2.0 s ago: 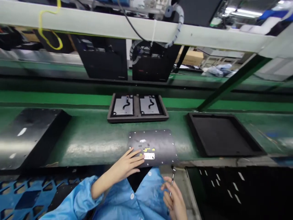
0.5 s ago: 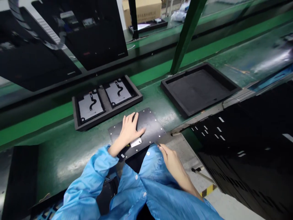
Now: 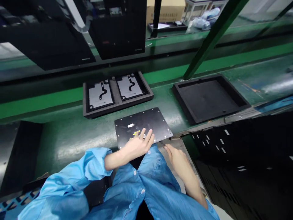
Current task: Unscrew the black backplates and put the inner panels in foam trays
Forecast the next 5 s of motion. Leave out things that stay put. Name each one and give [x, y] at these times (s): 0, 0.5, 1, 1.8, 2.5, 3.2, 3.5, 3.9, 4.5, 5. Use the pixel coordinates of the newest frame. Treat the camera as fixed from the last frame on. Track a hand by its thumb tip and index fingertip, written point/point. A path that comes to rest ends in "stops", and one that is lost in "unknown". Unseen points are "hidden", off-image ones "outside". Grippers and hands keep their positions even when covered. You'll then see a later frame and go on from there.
black hinged case with yellow stickers: [143, 128] [133, 130] [127, 129] [126, 133] [127, 135] [130, 136] [124, 133] [121, 129] [124, 127] [128, 128]
black foam tray: [211, 98] [211, 98] [211, 98] [211, 98] [202, 81] [103, 84] [99, 85] stops
glossy display panel with silver back: hidden [137, 132] [137, 132] [137, 132] [137, 132] [137, 132] [137, 132] [137, 132] [132, 127] [130, 131]
small metal hex key: [163, 145] [159, 144] [154, 143] [156, 142] [202, 66] [68, 77] [113, 83] hidden hidden hidden
left hand: [144, 141]/[152, 136] [139, 111]/[143, 108] [136, 96]/[141, 97] [136, 108]/[147, 108] [138, 110]/[149, 112] [141, 117]/[149, 115] [137, 113]/[148, 113] [135, 100]/[144, 104] [135, 96]/[144, 100] [136, 94]/[144, 97]
right hand: [166, 148]/[164, 150] [148, 140]/[148, 133] [150, 132]/[148, 132] [155, 135]/[152, 130] [192, 79]/[203, 84] [68, 80]/[76, 81] [107, 96]/[111, 94] [148, 137]/[142, 129] [146, 132]/[136, 130] [148, 117]/[147, 120]

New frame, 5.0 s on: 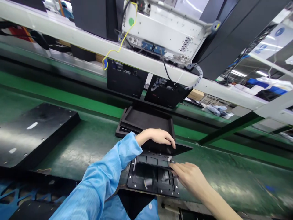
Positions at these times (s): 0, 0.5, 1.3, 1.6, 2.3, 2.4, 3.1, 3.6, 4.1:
black hinged case with yellow stickers: [154, 169] [151, 171] [151, 173] [151, 174] [151, 176] [152, 176] [151, 174] [157, 170] [157, 168]
glossy display panel with silver back: [153, 172] [199, 136] [163, 124] [165, 123] [164, 123] [162, 124] [160, 126] stops
small metal hex key: hidden hidden [173, 119] [173, 115] hidden hidden hidden [169, 117] [183, 171]
left hand: [170, 144]/[174, 149] [170, 148]/[175, 153] [168, 157]/[176, 162] [168, 158]/[176, 162] [168, 159]/[176, 164] [168, 159]/[176, 164] [168, 160]/[175, 165] [166, 169]/[174, 172] [164, 190]/[174, 187]
right hand: [175, 168]/[171, 170] [205, 133]/[206, 134] [168, 121]/[168, 124] [169, 120]/[171, 121] [162, 118]/[162, 114] [156, 118]/[159, 115] [151, 120]/[153, 116] [168, 121]/[169, 121] [180, 171]/[179, 167]

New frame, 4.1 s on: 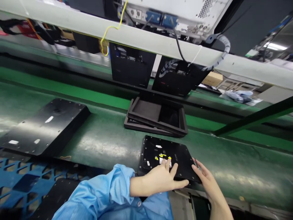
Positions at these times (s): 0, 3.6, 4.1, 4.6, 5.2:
black hinged case with yellow stickers: [168, 159] [63, 194] [69, 202] stops
black hinged case with white marks: [47, 123] [47, 123] [47, 123] [53, 120] [62, 136]
small metal hex key: [196, 163] hidden hidden hidden [159, 174]
left hand: [175, 181]/[186, 179] [65, 198]/[68, 196] [31, 172]/[22, 173] [66, 134]/[52, 124] [45, 169]/[54, 147]

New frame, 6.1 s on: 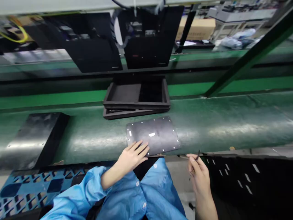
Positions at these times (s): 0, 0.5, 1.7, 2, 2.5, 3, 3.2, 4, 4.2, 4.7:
black hinged case with white marks: [153, 136] [153, 137] [151, 139] [151, 139] [141, 144] [138, 138] [141, 137] [143, 140] [144, 140] [144, 137]
glossy display panel with silver back: hidden hidden hidden hidden [146, 143] [146, 143] [142, 140] [185, 77] [163, 82] [154, 90]
small metal hex key: [195, 163] [167, 160] [169, 161] [171, 161] [168, 158] [154, 146] [158, 132] [171, 84] [176, 69] hidden
left hand: [145, 157]/[151, 147] [160, 125]/[158, 118] [164, 136]/[162, 123] [158, 157]/[165, 144] [155, 128]/[165, 127] [156, 108]/[159, 109] [157, 106]/[161, 106] [159, 107]/[163, 106] [160, 110]/[163, 109] [161, 110]/[164, 110]
right hand: [189, 156]/[186, 155] [169, 165]/[163, 161] [170, 165]/[166, 169] [172, 164]/[172, 173] [169, 162]/[170, 163] [153, 150]/[148, 145] [154, 142]/[149, 141] [197, 66]/[199, 75] [166, 73]/[176, 77] [159, 86]/[168, 86]

